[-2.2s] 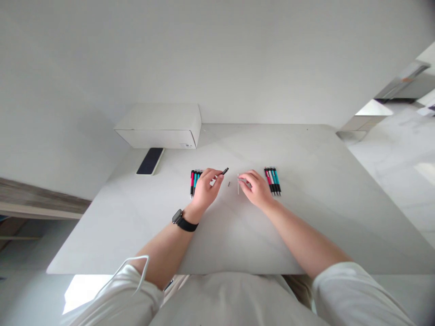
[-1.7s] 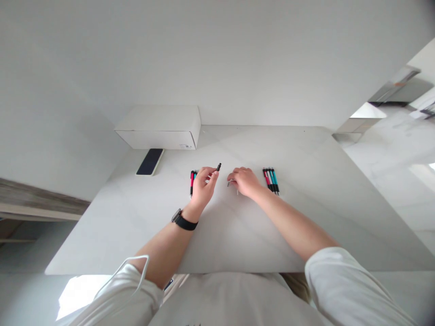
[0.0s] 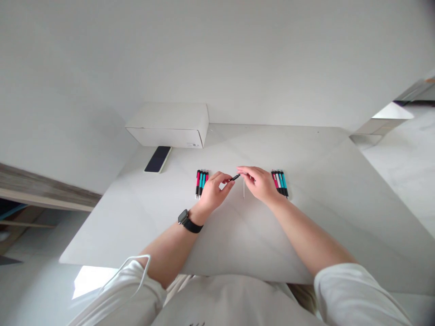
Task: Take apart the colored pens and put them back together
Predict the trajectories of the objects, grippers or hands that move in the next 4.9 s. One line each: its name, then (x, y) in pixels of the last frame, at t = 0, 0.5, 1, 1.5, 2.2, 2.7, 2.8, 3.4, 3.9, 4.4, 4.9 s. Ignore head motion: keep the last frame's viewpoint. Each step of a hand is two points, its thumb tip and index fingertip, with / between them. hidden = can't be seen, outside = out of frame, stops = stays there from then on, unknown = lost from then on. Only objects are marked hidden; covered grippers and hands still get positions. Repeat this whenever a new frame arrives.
black pen grip section: (235, 177) (230, 182) (235, 181) (229, 173) (228, 172) (227, 171) (228, 172) (228, 172) (228, 172) (236, 181) (237, 182)
pink pen barrel: (244, 173) (240, 179) (243, 177) (260, 194) (260, 188) stops
white ink refill: (244, 188) (244, 188) (244, 188) (244, 188) (240, 192) (238, 194) (238, 194) (240, 187) (242, 182) (253, 170) (251, 169)
left hand: (233, 182)/(233, 181) (235, 183)/(233, 183) (234, 183)/(235, 181) (229, 177)/(229, 176) (227, 175)/(227, 175) (227, 175)/(226, 174) (227, 176)/(227, 175) (227, 176)/(227, 175) (228, 176)/(227, 175) (237, 184)/(235, 182) (238, 185)/(237, 184)
right hand: (245, 175)/(238, 169) (238, 180)/(235, 180) (241, 179)/(237, 179) (251, 176)/(247, 175) (238, 199)/(233, 196) (242, 196)/(238, 195) (244, 193)/(240, 193) (243, 198)/(238, 197) (248, 187)/(243, 184) (256, 167)/(257, 165) (255, 166)/(256, 165)

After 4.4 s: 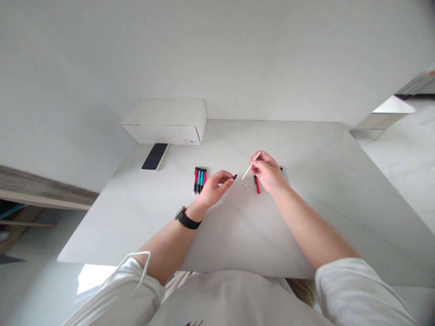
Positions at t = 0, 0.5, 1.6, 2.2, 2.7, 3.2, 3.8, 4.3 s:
black pen grip section: (234, 177) (235, 179) (232, 175) (235, 198) stops
pink pen barrel: (257, 185) (257, 185) (257, 185) (256, 184) (245, 177) (245, 175) (237, 177) (235, 176)
white ink refill: (251, 166) (248, 165) (237, 168) (246, 199) stops
left hand: (234, 180)/(233, 179) (236, 182)/(235, 181) (231, 178)/(231, 177) (236, 198)/(237, 196) (234, 188)/(237, 179) (234, 188)/(238, 181) (233, 183)/(235, 182) (231, 182)/(234, 180)
right hand: (253, 163)/(255, 161) (253, 162)/(254, 161) (247, 175)/(245, 172) (256, 186)/(258, 179) (246, 179)/(240, 176) (243, 177)/(240, 171) (240, 181)/(238, 171) (248, 179)/(245, 179)

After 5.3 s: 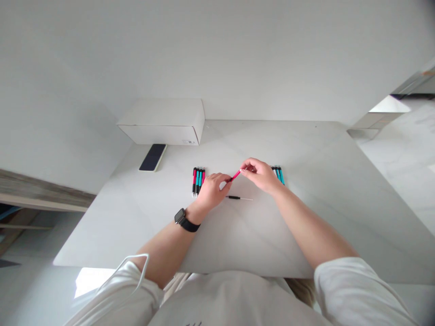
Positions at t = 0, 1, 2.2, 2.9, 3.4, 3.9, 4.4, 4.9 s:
black pen grip section: (234, 197) (235, 198) (224, 174) (227, 177) (228, 178) stops
pink pen barrel: (235, 177) (253, 159) (249, 167) (242, 176) stops
white ink refill: (245, 199) (246, 200) (235, 169) (234, 176) hidden hidden hidden hidden
left hand: (230, 183)/(233, 181) (233, 199)/(234, 195) (223, 176)/(223, 175) (227, 179)/(228, 178) (228, 179)/(229, 179) (229, 181)/(228, 174) (228, 181)/(228, 178) (228, 181)/(229, 180)
right hand: (241, 171)/(242, 170) (255, 157)/(256, 156) (248, 169)/(243, 167) (242, 177)/(237, 176) (241, 178)/(237, 178) (241, 179)/(238, 179) stops

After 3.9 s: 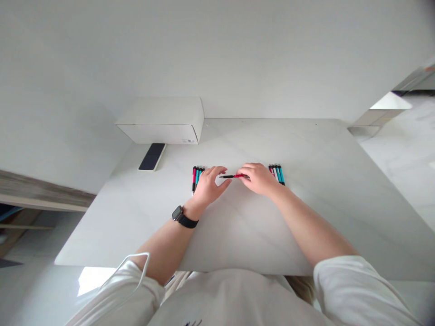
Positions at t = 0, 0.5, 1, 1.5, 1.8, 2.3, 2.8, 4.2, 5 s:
black pen grip section: (228, 177) (231, 179) (229, 179) (229, 178) (229, 179) (230, 179) (224, 173) (252, 173) (257, 171)
pink pen barrel: (241, 176) (242, 177) (241, 178) (241, 178) (241, 178) (241, 177) (236, 165) (256, 159) (261, 155)
left hand: (229, 180)/(228, 173) (228, 179)/(228, 177) (228, 180)/(229, 179) (230, 181)/(229, 176) (229, 181)/(230, 177) (229, 180)/(230, 178) (226, 176)/(226, 175) (234, 183)/(238, 182) (234, 184)/(238, 183)
right hand: (241, 178)/(238, 178) (242, 179)/(239, 179) (242, 179)/(240, 179) (242, 179)/(240, 179) (242, 179)/(239, 179) (242, 179)/(239, 179) (244, 169)/(245, 155) (258, 157)/(260, 147) (263, 152)/(266, 142)

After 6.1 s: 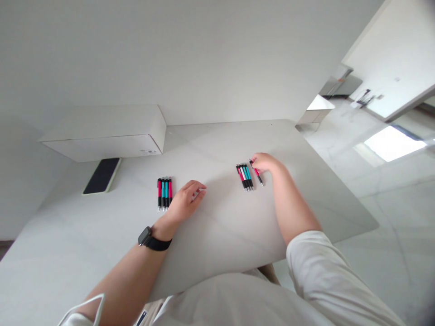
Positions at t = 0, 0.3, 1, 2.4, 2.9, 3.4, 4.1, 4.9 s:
pink pen barrel: (171, 188) (171, 188) hidden (204, 179) (199, 176) (203, 182) stops
black pen grip with refill: (171, 201) (171, 201) hidden (192, 185) (189, 182) (194, 185) (191, 184) (192, 182)
left hand: (204, 192)/(207, 190) (204, 193)/(207, 190) (186, 187)/(189, 181) (195, 187)/(193, 179) (194, 183)/(193, 180) (198, 185)/(199, 184) (196, 183)/(195, 184) (196, 183)/(196, 182)
right hand: (251, 170)/(251, 166) (249, 172)/(249, 168) (249, 164)/(249, 163) (216, 178)/(215, 176) (213, 173)/(214, 171) (218, 175)/(220, 178) (216, 178)/(218, 176) (216, 179)/(218, 176)

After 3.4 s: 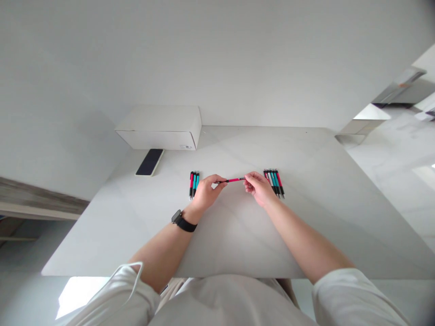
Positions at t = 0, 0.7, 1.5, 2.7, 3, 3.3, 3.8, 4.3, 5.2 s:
pink pen barrel: (236, 180) (234, 179) (235, 179) (236, 179) (236, 180) (236, 180) (242, 178) (250, 173) (249, 186)
right hand: (246, 176)/(247, 180) (245, 179)/(245, 177) (244, 180)/(245, 178) (245, 180)/(244, 179) (244, 181)/(245, 179) (245, 179)/(245, 180) (247, 178)/(249, 172) (255, 173)/(254, 169) (251, 181)/(248, 172)

